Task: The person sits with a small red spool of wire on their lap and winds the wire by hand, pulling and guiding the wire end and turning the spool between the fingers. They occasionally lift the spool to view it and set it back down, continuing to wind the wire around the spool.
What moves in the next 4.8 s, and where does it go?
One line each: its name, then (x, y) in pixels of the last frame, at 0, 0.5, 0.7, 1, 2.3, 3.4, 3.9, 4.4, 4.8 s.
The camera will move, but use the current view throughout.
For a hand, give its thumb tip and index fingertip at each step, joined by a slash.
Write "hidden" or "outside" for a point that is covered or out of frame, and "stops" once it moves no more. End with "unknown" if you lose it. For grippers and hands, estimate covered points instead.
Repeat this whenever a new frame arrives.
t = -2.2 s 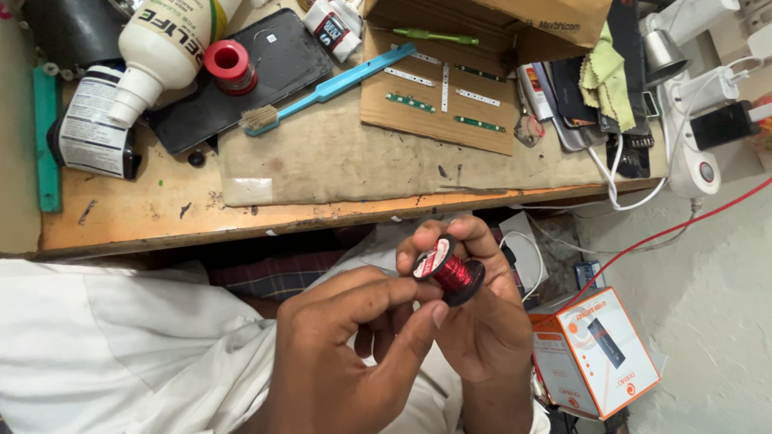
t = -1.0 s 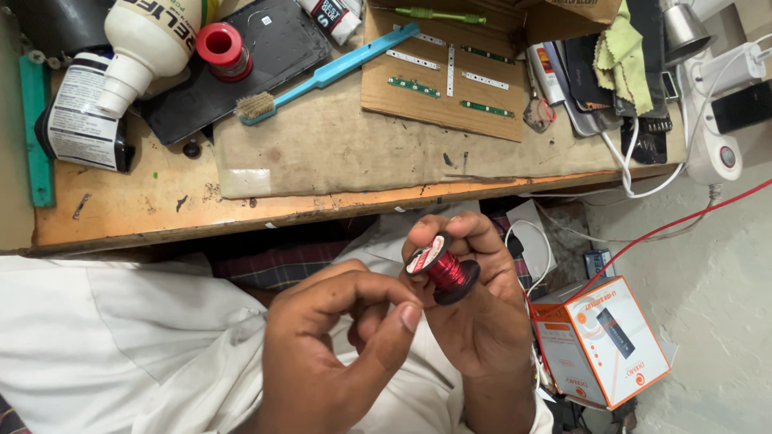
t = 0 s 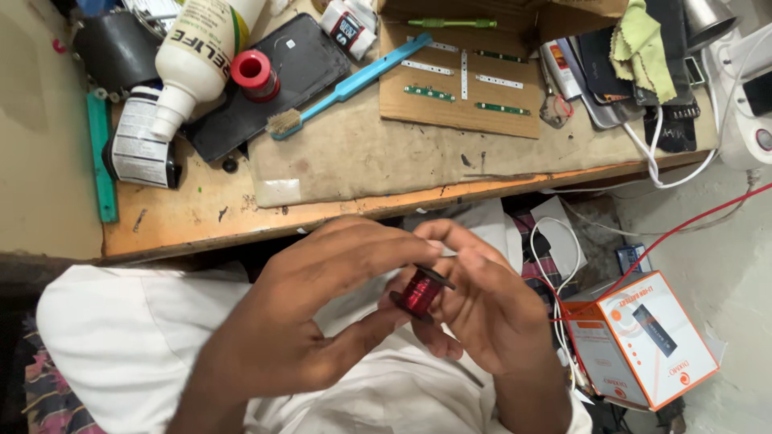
small spool of red wire: (421, 293) (412, 298) (417, 302) (411, 298) (400, 292) (415, 299) stops
left hand: (408, 321)/(433, 249) (409, 327)/(386, 267) (426, 328)/(393, 283) (424, 324)/(392, 276) (425, 318)/(358, 306) (433, 334)/(404, 322) (432, 330)/(406, 331) (434, 327)/(416, 327) (435, 326)/(415, 323)
right hand: (476, 260)/(424, 245) (462, 325)/(461, 287) (468, 349)/(468, 290) (469, 318)/(476, 304) (394, 352)/(415, 340) (412, 398)/(416, 372) (436, 347)/(466, 328) (420, 352)/(439, 333) (435, 383)/(455, 326)

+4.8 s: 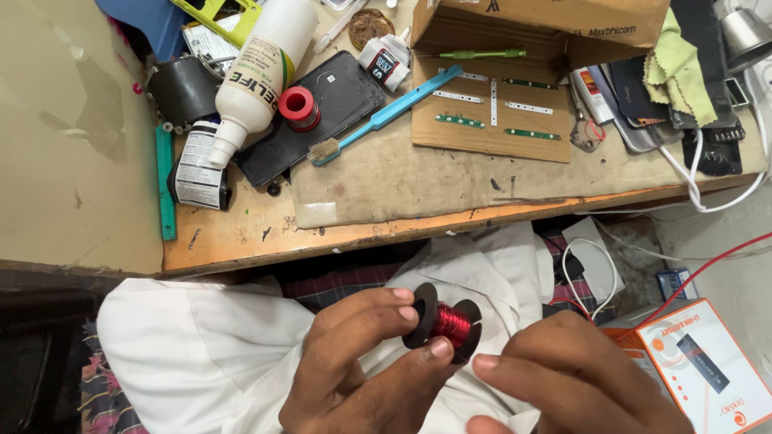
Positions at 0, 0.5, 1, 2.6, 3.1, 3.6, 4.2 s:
small spool of red wire: (448, 324) (451, 338) (366, 291) hidden (258, 272) (312, 316) (350, 315)
white charging cable: (592, 317) (592, 317) (592, 317) (588, 325) (592, 326) (576, 321) (576, 321)
left hand: (465, 349)/(447, 346) (473, 367)/(443, 355) (364, 317)/(345, 288) unknown
right hand: (465, 407)/(486, 351) (488, 339)/(489, 303) (468, 201)/(468, 183) outside (529, 416)/(540, 405) (529, 312)/(535, 297) (385, 377)/(400, 338)

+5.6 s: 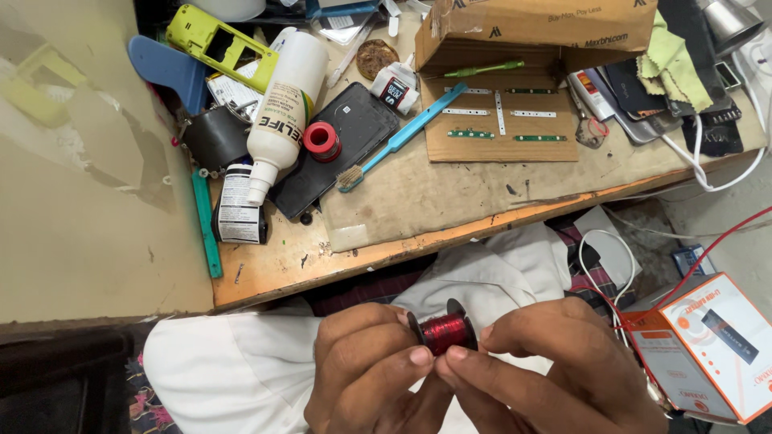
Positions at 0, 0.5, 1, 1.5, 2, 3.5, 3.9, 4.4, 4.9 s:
small spool of red wire: (444, 332) (446, 325) (449, 327) (443, 318) (447, 290) (412, 276) (412, 276) (433, 252) (436, 254)
left hand: (473, 351)/(419, 351) (465, 344)/(415, 344) (480, 345)/(409, 340) (463, 335)/(409, 340) (452, 325)/(393, 300) (388, 285)/(376, 282) (384, 286)/(388, 301) (346, 361)/(345, 390) (155, 370)/(207, 388)
right hand: (442, 363)/(461, 355) (430, 360)/(446, 340) (466, 370)/(464, 296) (430, 340)/(456, 328) (430, 314)/(437, 296) (429, 303)/(432, 291) (428, 299)/(434, 290) (441, 273)/(452, 253) (445, 277)/(451, 251)

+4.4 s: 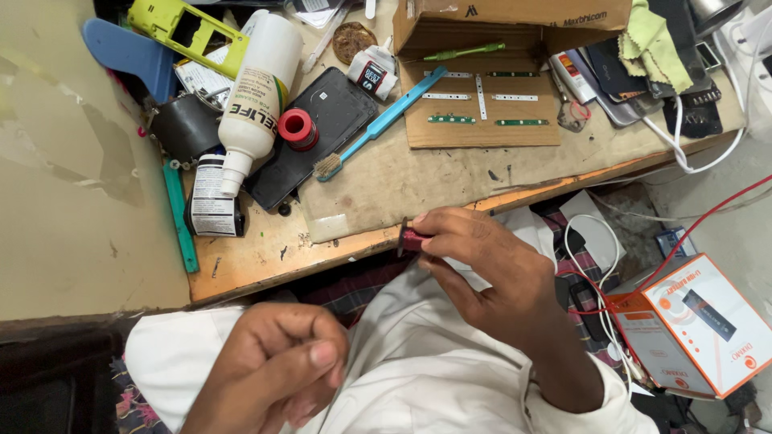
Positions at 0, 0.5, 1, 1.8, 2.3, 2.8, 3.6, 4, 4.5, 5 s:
small spool of red wire: (413, 240) (416, 242) (443, 319) (457, 331) (501, 222) (496, 223) (474, 307) (500, 292) (533, 85) (534, 88)
left hand: (325, 353)/(326, 382) (122, 369)/(179, 385) (346, 239)/(346, 224) (322, 209)/(318, 205) (313, 352)/(314, 347) (309, 334)/(310, 331) (323, 295)/(315, 289) (310, 319)/(305, 299) (263, 197)/(277, 193) (316, 265)/(275, 246)
right hand: (422, 261)/(431, 241) (426, 265)/(431, 239) (456, 340)/(468, 307) (468, 354)/(477, 319) (507, 252)/(532, 212) (530, 226)/(512, 203) (490, 323)/(473, 307) (519, 306)/(500, 274) (535, 107)/(524, 79) (574, 268)/(570, 270)

